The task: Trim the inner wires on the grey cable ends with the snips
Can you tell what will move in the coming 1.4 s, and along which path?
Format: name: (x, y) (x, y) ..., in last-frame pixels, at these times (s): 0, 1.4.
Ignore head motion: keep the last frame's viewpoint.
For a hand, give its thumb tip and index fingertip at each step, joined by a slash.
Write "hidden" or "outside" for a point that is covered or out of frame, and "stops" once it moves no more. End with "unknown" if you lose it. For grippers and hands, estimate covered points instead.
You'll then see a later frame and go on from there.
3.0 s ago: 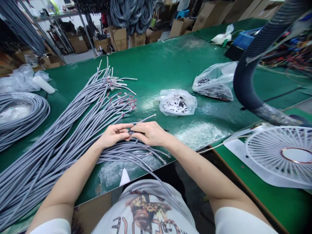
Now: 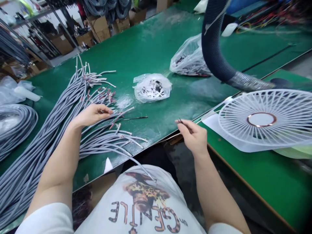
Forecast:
grey cable with exposed inner wires: (112, 115) (117, 125)
small dark snips: (184, 124) (178, 105)
left hand: (114, 116)/(113, 113) (118, 128)/(118, 124)
right hand: (178, 123)/(175, 120) (176, 107)/(174, 111)

